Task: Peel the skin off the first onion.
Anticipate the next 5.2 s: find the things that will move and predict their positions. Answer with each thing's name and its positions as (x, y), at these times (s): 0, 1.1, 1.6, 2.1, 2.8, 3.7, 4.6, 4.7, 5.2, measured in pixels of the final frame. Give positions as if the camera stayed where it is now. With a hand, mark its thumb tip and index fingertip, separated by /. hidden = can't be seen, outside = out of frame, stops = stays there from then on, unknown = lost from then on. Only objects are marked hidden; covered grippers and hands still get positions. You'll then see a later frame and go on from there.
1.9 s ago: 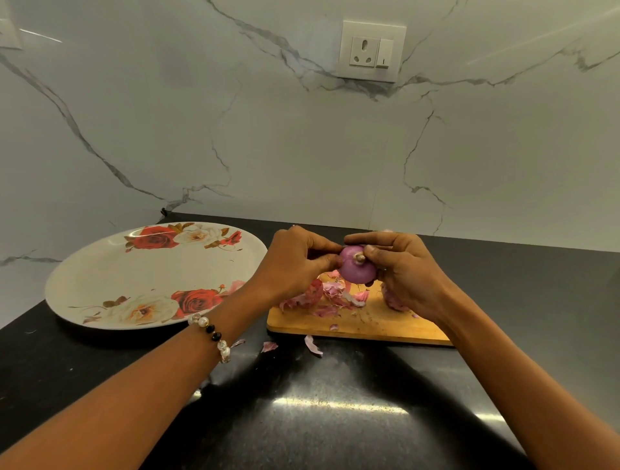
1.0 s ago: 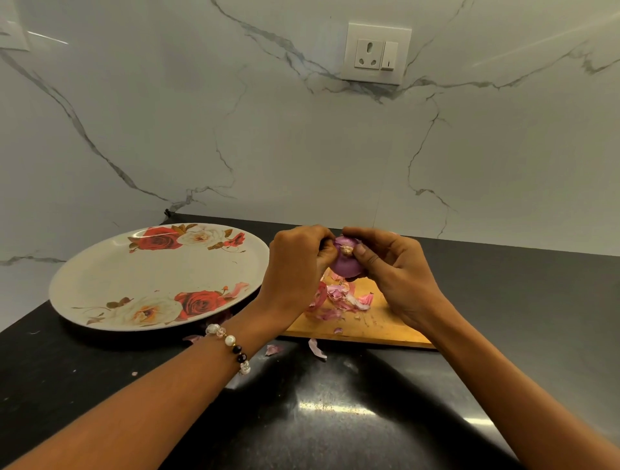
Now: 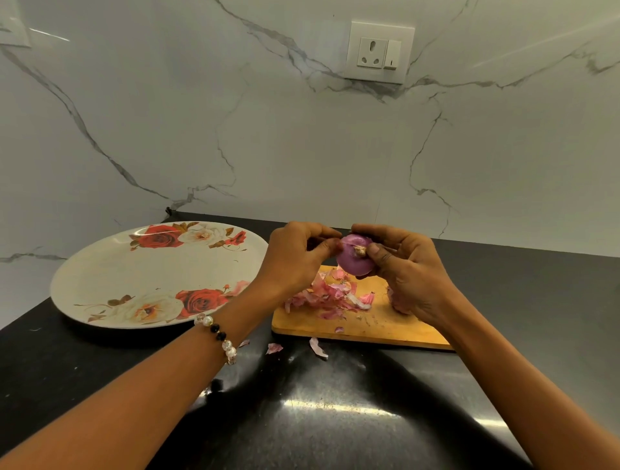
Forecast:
purple onion: (356, 255) (354, 261) (357, 249) (363, 248) (354, 264) (347, 260) (345, 268) (344, 270) (348, 266)
left hand: (338, 238)/(338, 230) (336, 248)/(338, 232) (325, 241)/(333, 230) (331, 233)/(335, 229) (344, 257)/(346, 243) (329, 228)/(328, 226) (338, 270)/(343, 255) (337, 266)/(343, 252) (339, 242)/(337, 241)
right hand: (365, 248)/(356, 228) (366, 253)/(351, 234) (375, 245)/(359, 225) (380, 243)/(366, 223) (361, 258)/(350, 237) (354, 261)/(346, 234) (349, 273)/(342, 239) stops

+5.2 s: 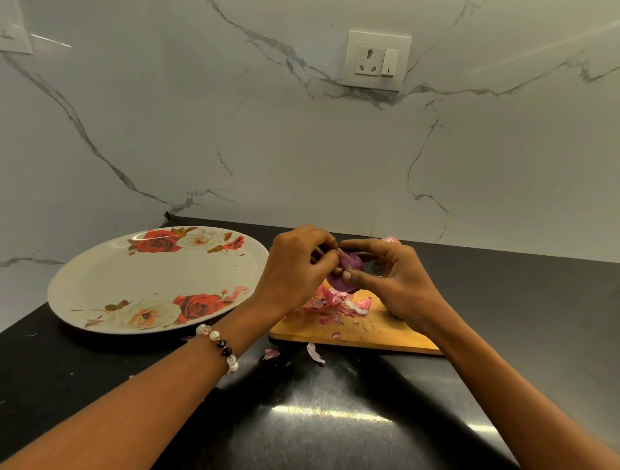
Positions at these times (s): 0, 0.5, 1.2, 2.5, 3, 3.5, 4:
purple onion: (345, 271) (348, 265) (357, 259) (349, 268) (353, 262) (356, 266) (351, 272)
left hand: (336, 248)/(335, 246) (326, 246)/(326, 251) (314, 241)/(321, 240) (331, 261)/(334, 246) (324, 255)/(335, 241) (342, 251)/(341, 244) (337, 260)/(339, 246)
right hand: (342, 276)/(341, 244) (344, 279)/(343, 241) (359, 266)/(358, 234) (357, 264)/(349, 245) (371, 256)/(356, 241) (371, 259)/(356, 244) (361, 265)/(348, 249)

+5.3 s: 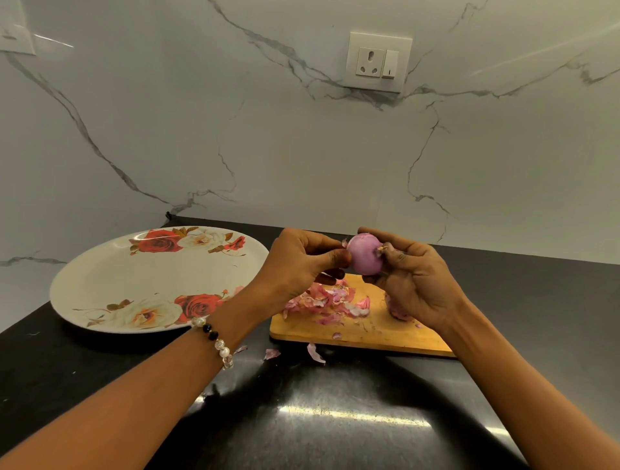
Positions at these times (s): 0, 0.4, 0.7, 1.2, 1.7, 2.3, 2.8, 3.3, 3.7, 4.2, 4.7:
left hand: (345, 256)/(346, 246) (341, 259)/(346, 249) (338, 257)/(340, 247) (339, 250)/(337, 241) (343, 258)/(339, 243) (344, 258)/(341, 251) (346, 253)/(342, 240) (339, 262)/(340, 251) (336, 260)/(338, 253) (342, 262)/(344, 256) (345, 266)/(341, 259)
right hand: (380, 249)/(360, 235) (381, 249)/(358, 239) (372, 251)/(354, 241) (373, 247)/(357, 233) (374, 248)/(355, 237) (371, 249)/(353, 239) (379, 248)/(360, 236) (373, 252)/(354, 239) (376, 248)/(355, 238) (375, 248)/(357, 237) (368, 253)/(351, 244)

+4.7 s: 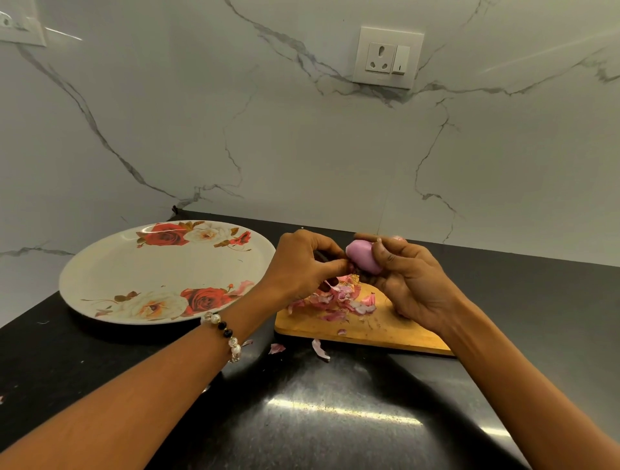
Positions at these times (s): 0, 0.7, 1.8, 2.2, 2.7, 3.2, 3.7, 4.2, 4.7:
purple onion: (364, 256) (368, 261) (377, 255) (373, 261) (364, 266) stops
left hand: (351, 263)/(347, 256) (350, 251)/(349, 244) (343, 253)/(355, 248) (351, 249)/(355, 252) (352, 262)/(353, 248) (331, 243)/(337, 235) (348, 253)/(349, 244) (345, 254)/(349, 244) (337, 246)/(343, 244)
right hand: (375, 250)/(358, 240) (372, 273)/(361, 231) (390, 262)/(364, 228) (382, 270)/(365, 232) (367, 280)/(350, 240) (358, 280)/(356, 232) (369, 280)/(356, 232) (366, 282)/(352, 234) (363, 279)/(354, 233)

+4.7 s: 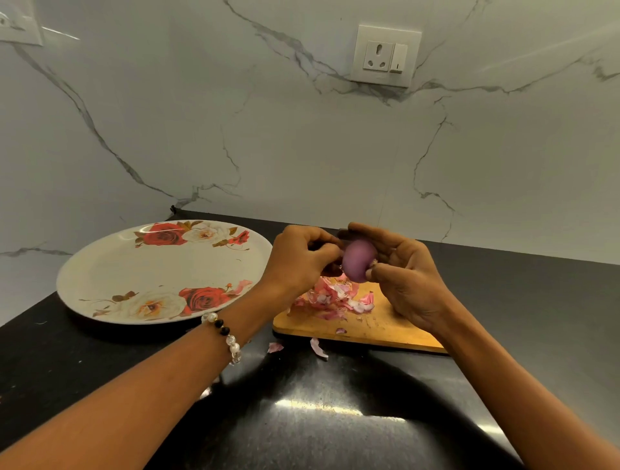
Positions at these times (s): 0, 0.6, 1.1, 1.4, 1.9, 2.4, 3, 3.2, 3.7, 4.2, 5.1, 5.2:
left hand: (335, 245)/(341, 243) (348, 244)/(343, 235) (351, 267)/(350, 252) (350, 260)/(345, 249) (325, 246)/(328, 255) (350, 254)/(344, 240) (340, 250)/(337, 234) (337, 251)/(335, 233) (332, 244)/(336, 229) (323, 243)/(335, 236) (345, 259)/(343, 258) (345, 257)/(344, 254)
right hand: (361, 277)/(352, 231) (365, 276)/(356, 229) (356, 287)/(344, 239) (353, 286)/(343, 239) (362, 283)/(351, 231) (357, 278)/(355, 224) (352, 275)/(355, 232) (348, 276)/(353, 231) (360, 265)/(354, 233) (365, 263)/(360, 238) (348, 286)/(344, 241) (346, 284)/(347, 238)

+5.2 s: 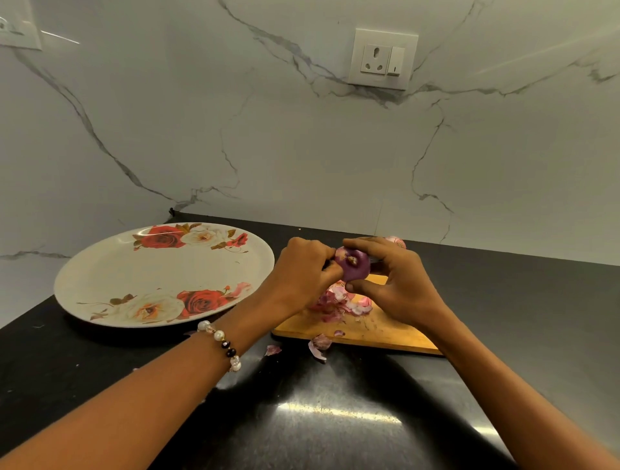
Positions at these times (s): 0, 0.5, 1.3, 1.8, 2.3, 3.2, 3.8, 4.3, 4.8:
purple onion: (352, 264) (347, 256) (348, 252) (366, 246) (367, 254) (354, 257) (364, 254) (356, 264) (358, 263)
left hand: (343, 259)/(342, 256) (327, 240)/(327, 239) (328, 245)/(333, 239) (335, 249)/(343, 241) (349, 247)/(347, 243) (331, 239)/(339, 247) (328, 250)/(330, 239) (349, 266)/(345, 249) (347, 258)/(345, 253)
right hand: (344, 287)/(344, 241) (334, 279)/(346, 232) (345, 275)/(349, 229) (376, 254)/(356, 232) (370, 257)/(356, 235) (345, 286)/(348, 235) (355, 281)/(359, 236) (346, 290)/(344, 242) (350, 287)/(349, 241)

